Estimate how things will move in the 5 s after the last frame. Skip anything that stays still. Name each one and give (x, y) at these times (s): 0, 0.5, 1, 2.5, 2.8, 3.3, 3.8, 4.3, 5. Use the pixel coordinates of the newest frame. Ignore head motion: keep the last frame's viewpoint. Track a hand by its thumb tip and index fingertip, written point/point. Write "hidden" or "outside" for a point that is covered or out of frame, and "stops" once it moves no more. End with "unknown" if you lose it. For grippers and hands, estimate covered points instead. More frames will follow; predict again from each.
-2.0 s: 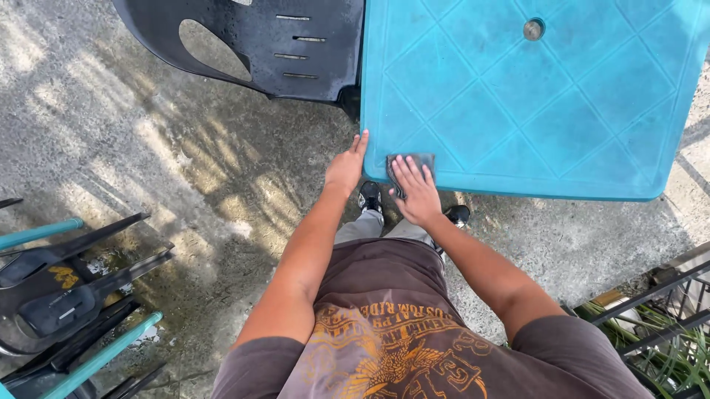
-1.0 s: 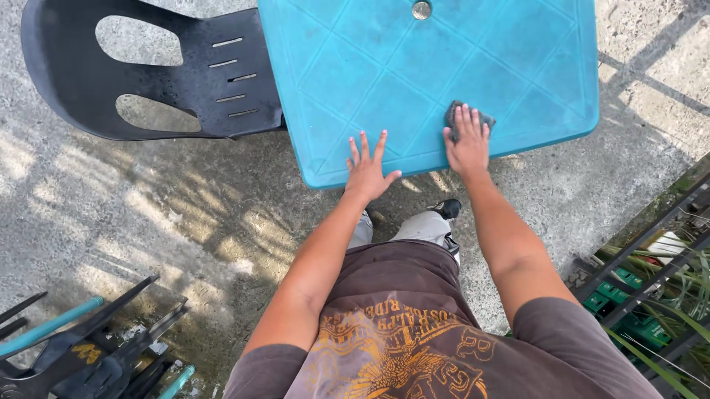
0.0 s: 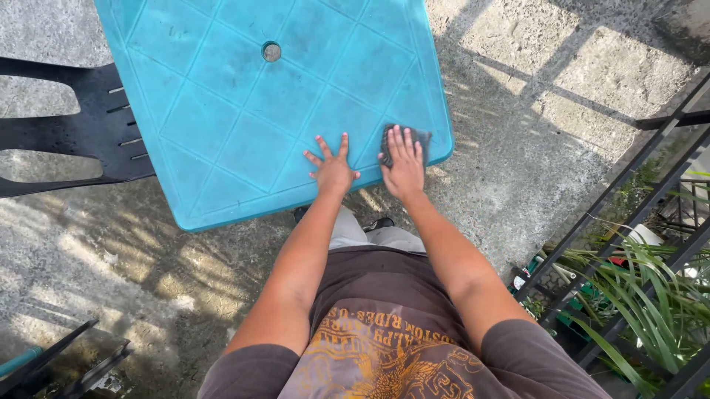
dark gray cleaning cloth: (405, 145) (427, 115) (402, 143) (330, 97) (330, 184) (324, 171) (424, 146) (496, 113) (411, 64)
left hand: (361, 176)/(345, 133) (361, 176)/(347, 130) (360, 172)/(346, 129) (309, 194)/(289, 142) (308, 192)/(278, 139) (315, 201)/(285, 142) (409, 164)/(392, 119) (438, 152)/(395, 106) (435, 135)/(386, 104)
right hand: (381, 160)/(392, 130) (404, 128)/(413, 99) (386, 163)/(388, 132) (311, 116)/(314, 87) (324, 208)/(313, 179) (317, 194)/(306, 166) (415, 169)/(411, 140) (517, 97)/(496, 110) (413, 88)/(397, 68)

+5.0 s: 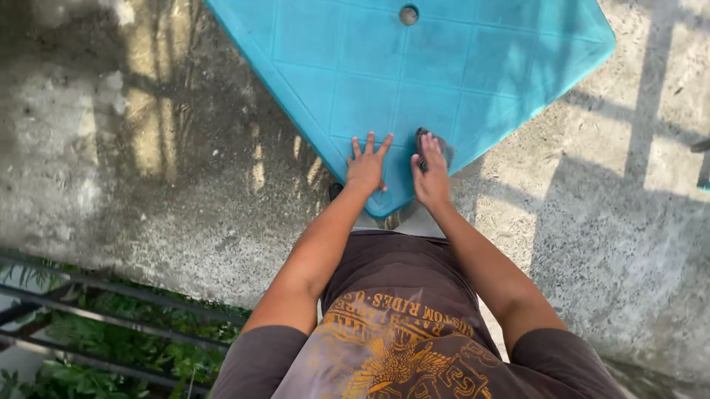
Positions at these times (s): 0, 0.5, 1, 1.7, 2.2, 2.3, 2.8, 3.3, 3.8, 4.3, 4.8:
dark gray cleaning cloth: (433, 150) (441, 167) (443, 128) (465, 140) (442, 104) (460, 137) (427, 89) (455, 67) (491, 87) (528, 95) (534, 78)
left hand: (383, 197)/(393, 142) (422, 181)/(389, 136) (425, 181)/(392, 130) (424, 180)/(392, 129) (426, 181)/(392, 131) (424, 180)/(391, 128) (423, 178)/(389, 128) (449, 124)/(426, 106) (459, 103)/(443, 95) stops
right hand: (412, 159)/(426, 139) (440, 190)/(426, 159) (433, 157)/(428, 124) (455, 167)/(447, 139) (430, 133)/(426, 102) (452, 163)/(444, 134) (414, 112)/(411, 83) (454, 94)/(440, 64) (491, 110)/(476, 87) (528, 121)/(513, 98) (536, 108)/(522, 81)

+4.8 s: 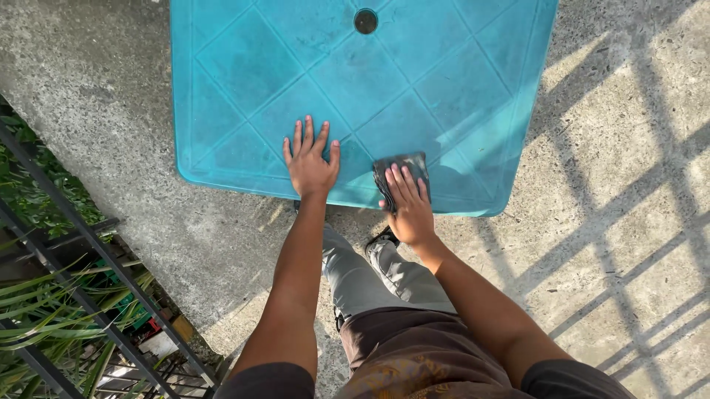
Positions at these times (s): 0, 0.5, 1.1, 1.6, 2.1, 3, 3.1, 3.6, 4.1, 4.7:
dark gray cleaning cloth: (401, 177) (403, 111) (416, 101) (435, 136) (487, 198) (497, 88) (504, 102) (511, 113) (499, 87) (503, 114)
left hand: (334, 141)/(328, 123) (336, 141)/(329, 124) (335, 140)/(328, 123) (336, 141)/(329, 127) (441, 135)/(420, 119) (485, 130)/(455, 120) (481, 128)/(448, 120) (477, 128)/(450, 120) (473, 134)/(448, 126) (472, 134)/(451, 127)
right hand: (383, 204)/(390, 171) (382, 132)/(395, 100) (392, 119)/(404, 87) (420, 159)/(422, 126) (479, 230)/(477, 197) (486, 121)/(483, 83) (497, 132)/(491, 102) (522, 127)/(499, 111) (507, 92)/(498, 87) (502, 106)/(497, 107)

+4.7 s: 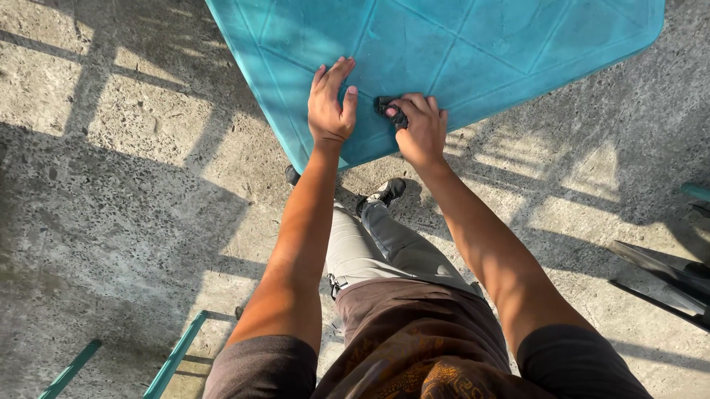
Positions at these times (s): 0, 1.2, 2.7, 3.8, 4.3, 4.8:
dark gray cleaning cloth: (393, 111) (354, 114) (363, 132) (362, 132) (363, 132) (333, 107)
left hand: (353, 81)/(350, 56) (303, 115)/(294, 92) (311, 116)/(297, 93) stops
right hand: (399, 105)/(397, 101) (365, 123)/(353, 113) (344, 142)/(358, 137) (352, 101)/(359, 97) (355, 98)/(349, 85) (314, 127)/(323, 83)

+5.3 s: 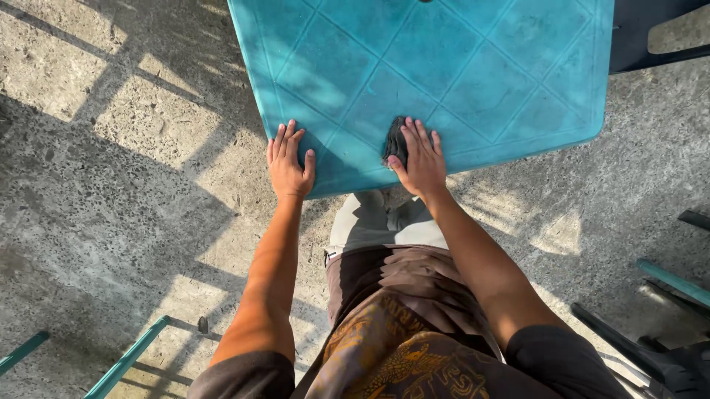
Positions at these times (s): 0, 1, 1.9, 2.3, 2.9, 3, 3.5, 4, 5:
dark gray cleaning cloth: (401, 141) (584, 97) (518, 67) (575, 45) (374, 84) (427, 67) (468, 18) outside outside
left hand: (311, 151)/(303, 132) (507, 101)/(498, 74) (492, 82)/(478, 52) (423, 82)/(415, 65) (386, 108)/(381, 84) (407, 103)/(406, 79) (363, 39)/(352, 17) outside outside
right hand: (389, 158)/(405, 126) (586, 102)/(595, 78) (501, 101)/(505, 58) (550, 61)/(567, 34) (367, 110)/(365, 76) (413, 88)/(421, 57) (449, 33)/(467, 4) (432, 4)/outside outside

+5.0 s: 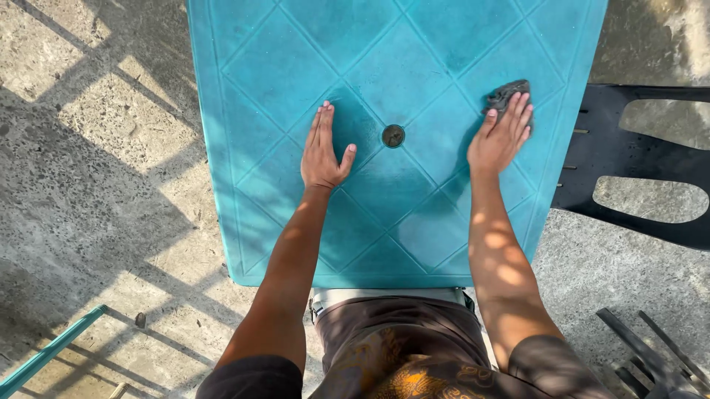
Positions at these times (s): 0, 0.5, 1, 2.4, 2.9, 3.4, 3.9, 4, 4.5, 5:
dark gray cleaning cloth: (508, 103) (347, 83) (450, 200) (687, 322) outside outside outside outside outside outside
black plastic chair: (616, 155) (616, 155) (616, 155) (616, 155) (616, 155) (603, 155) (615, 162) (624, 162) (682, 143) outside
left hand: (351, 139)/(325, 103) (350, 146)/(319, 110) (352, 156)/(334, 122) (681, 335)/(676, 318) outside outside outside outside outside outside
right hand: (481, 105)/(506, 85) (336, 101)/(335, 68) (436, 206)/(445, 189) (704, 327)/(695, 312) outside outside outside outside outside outside

